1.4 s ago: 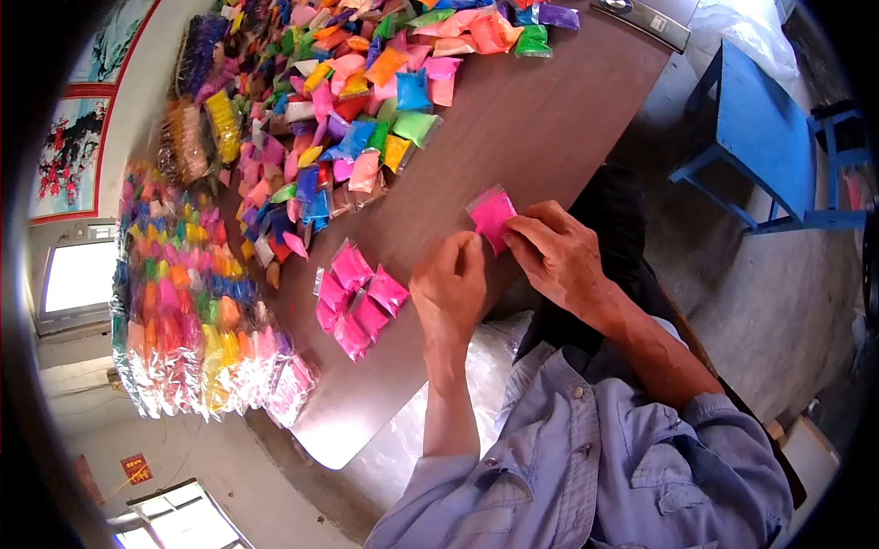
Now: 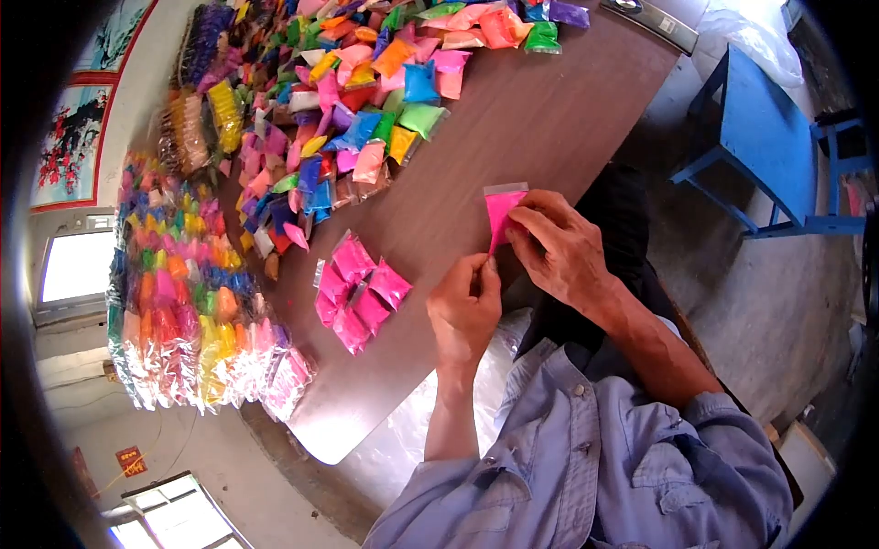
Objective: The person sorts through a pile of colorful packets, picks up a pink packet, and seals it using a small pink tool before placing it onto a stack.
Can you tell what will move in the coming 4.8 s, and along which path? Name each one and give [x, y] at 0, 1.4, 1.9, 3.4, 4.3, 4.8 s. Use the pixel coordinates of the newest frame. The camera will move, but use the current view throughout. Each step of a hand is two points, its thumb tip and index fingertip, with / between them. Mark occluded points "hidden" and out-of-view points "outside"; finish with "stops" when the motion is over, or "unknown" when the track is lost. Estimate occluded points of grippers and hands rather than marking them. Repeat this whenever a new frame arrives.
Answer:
hot pink packet: [503, 214] [361, 305] [353, 311] [360, 302] stops
left hand: [485, 259]/[480, 257] [452, 343]/[445, 343] [449, 340]/[443, 345] [366, 70]/[371, 35] [305, 41]/[287, 26] [281, 65]/[266, 64]
right hand: [513, 233]/[516, 214] [381, 323]/[366, 313] [377, 326]/[358, 315] [430, 58]/[435, 59] [429, 63]/[433, 65] [432, 64]/[436, 66]

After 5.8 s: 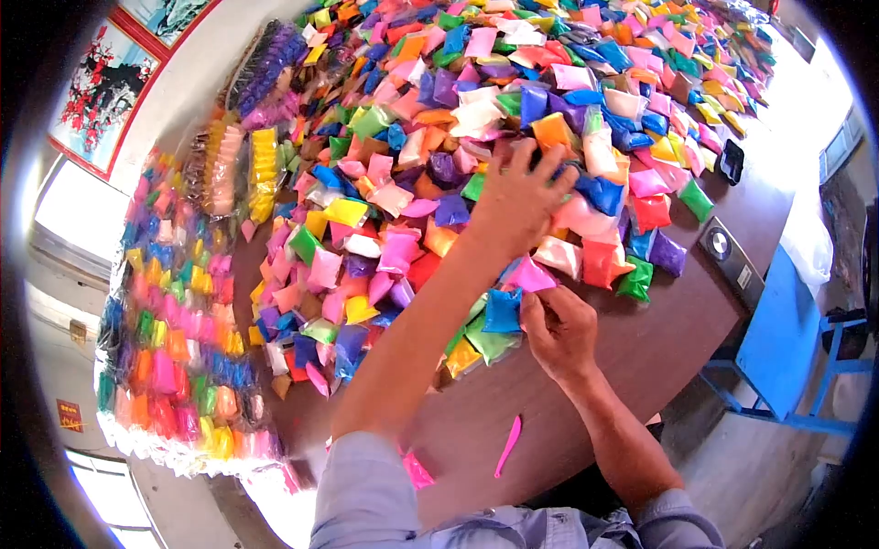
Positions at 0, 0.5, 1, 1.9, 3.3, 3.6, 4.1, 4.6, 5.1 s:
light green packet: [502, 175] [461, 144] [384, 164] [318, 177] hidden hidden hidden hidden hidden
left hand: [548, 213]/[575, 173] [427, 147]/[440, 119] [359, 172]/[364, 144] [348, 181]/[338, 189] [501, 138]/[500, 114] [459, 138]/[453, 111] [584, 169]/[585, 141] [519, 139]/[506, 116] [471, 133]/[452, 114]

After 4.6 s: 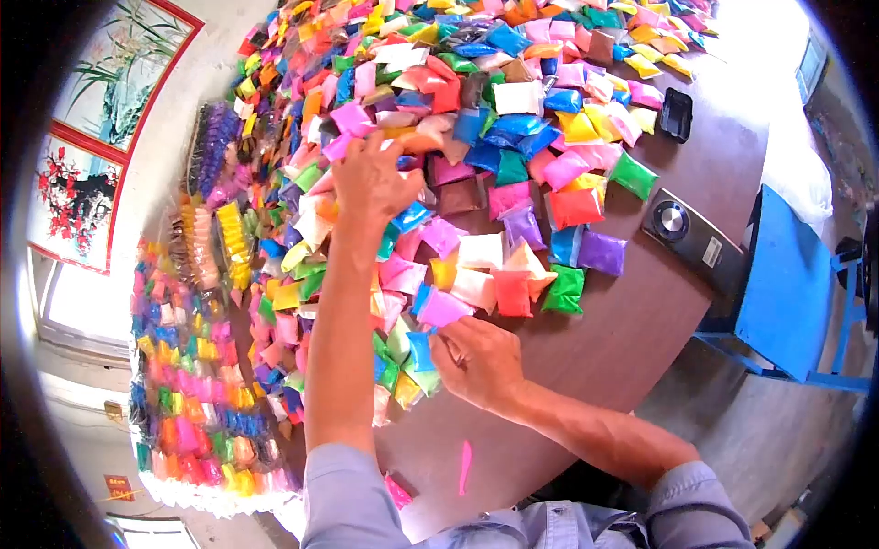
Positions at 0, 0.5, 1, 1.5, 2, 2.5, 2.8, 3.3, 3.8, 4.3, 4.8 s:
hot pink packet: hidden [414, 174] [414, 174] [426, 175] [382, 317] [467, 507] [469, 517] [467, 528] [479, 515] [499, 496] [501, 485]
left hand: [412, 172]/[397, 152] [356, 188]/[338, 174] [416, 174]/[398, 166] [431, 172]/[418, 162] [374, 322]/[364, 312] [468, 527]/[459, 529] [461, 548]/[445, 543] [460, 537]/[460, 525] [464, 515]/[467, 504] [485, 496]/[491, 486] [499, 487]/[502, 476]
right hand: [441, 341]/[445, 339] [436, 337]/[451, 349] [435, 337]/[451, 347] [435, 338]/[451, 348] [441, 344]/[453, 348] [474, 506]/[472, 497] [475, 525]/[474, 509] [473, 535]/[469, 527] [482, 518]/[483, 512] [505, 494]/[505, 483] [514, 486]/[513, 477]

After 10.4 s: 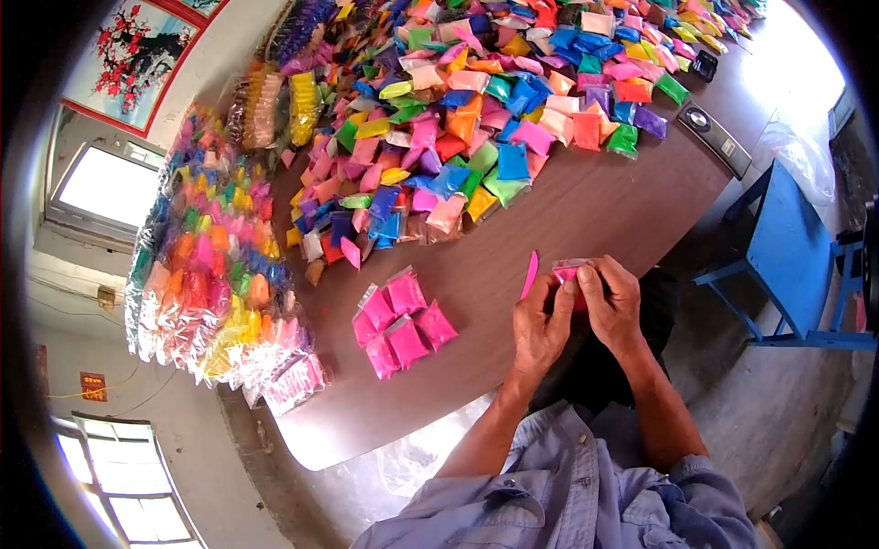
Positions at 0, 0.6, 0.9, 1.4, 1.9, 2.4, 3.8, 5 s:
left hand: [570, 283]/[566, 283] [577, 283]/[573, 278] [565, 284]/[562, 282] [564, 285]/[563, 285] [559, 282]/[560, 282] [555, 281]/[558, 277] [565, 286]/[563, 294] [571, 313]/[568, 314]
right hand: [583, 267]/[583, 270] [590, 264]/[585, 262] [584, 267]/[579, 263] [587, 269]/[583, 258] [580, 277]/[574, 269] [578, 283]/[576, 276] [582, 276]/[579, 273] [589, 303]/[586, 283]

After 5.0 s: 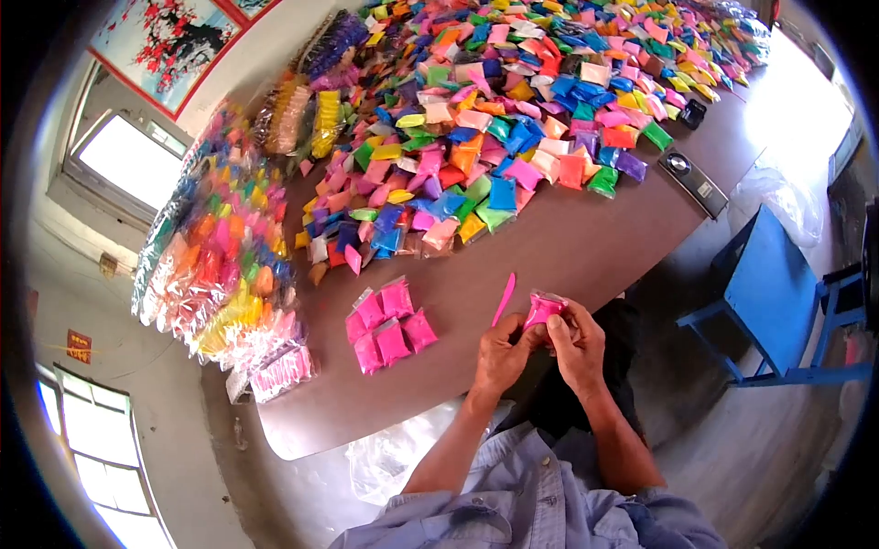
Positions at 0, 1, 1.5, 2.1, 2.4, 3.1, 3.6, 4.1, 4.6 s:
hot pink packet: [544, 312] [536, 325] [538, 329] [537, 331] [540, 327] [545, 322] [547, 315] stops
left hand: [539, 327]/[537, 329] [532, 320]/[535, 319] [534, 320]/[534, 318] [533, 320]/[534, 318] [536, 318]/[536, 314] [544, 320]/[542, 311] [546, 324]/[543, 324] [542, 322]/[539, 315] [542, 323]/[537, 313]
right hand: [553, 316]/[552, 300] [547, 325]/[549, 316] [550, 322]/[552, 319] [551, 320]/[552, 316] [549, 321]/[550, 316] [556, 319]/[555, 314] [560, 312]/[555, 309] [555, 315]/[554, 300] [555, 314]/[553, 300]

